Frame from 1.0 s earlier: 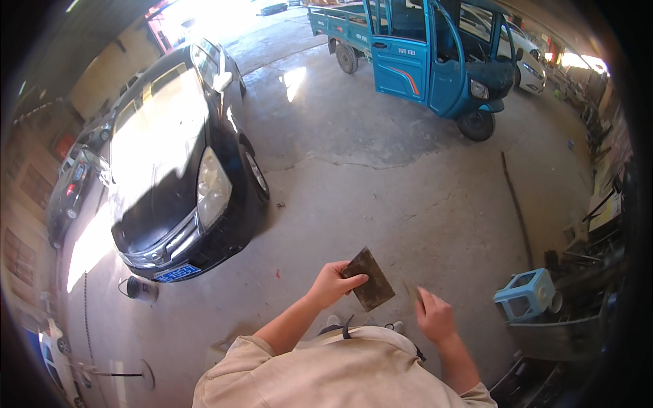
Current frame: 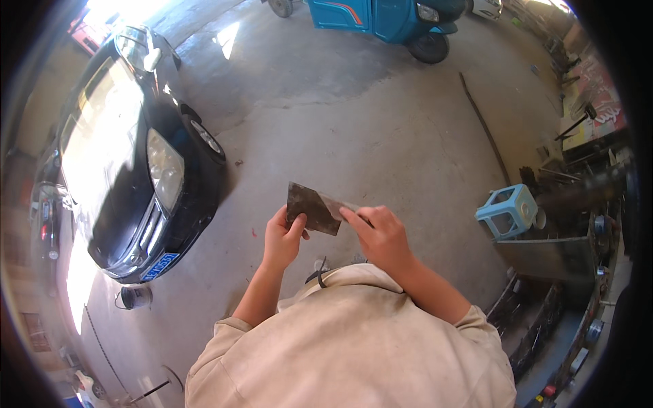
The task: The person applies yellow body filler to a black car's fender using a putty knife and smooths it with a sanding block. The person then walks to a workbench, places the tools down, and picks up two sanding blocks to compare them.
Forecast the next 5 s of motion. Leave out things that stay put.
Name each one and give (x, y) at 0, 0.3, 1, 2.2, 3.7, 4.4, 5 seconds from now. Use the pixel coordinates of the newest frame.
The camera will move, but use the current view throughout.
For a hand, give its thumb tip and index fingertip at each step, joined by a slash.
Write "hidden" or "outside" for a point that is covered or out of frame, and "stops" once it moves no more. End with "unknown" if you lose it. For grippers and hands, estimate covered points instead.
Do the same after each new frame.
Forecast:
dark rectangular metal scraper: (311, 210) (316, 210) (371, 263) outside hidden hidden hidden
tan putty scraper blade: (340, 208) (376, 230) (386, 274) outside hidden hidden hidden
left hand: (305, 213)/(309, 211) (298, 212)/(304, 217) (361, 243)/(365, 249) (379, 292)/(375, 287) (414, 355)/(441, 334) (381, 227)/(412, 234) (402, 137)/(453, 145)
right hand: (363, 222)/(352, 207) (384, 233)/(382, 222) (390, 278)/(392, 269) outside (409, 302)/(397, 276) (357, 276)/(369, 234) (490, 187)/(449, 166)

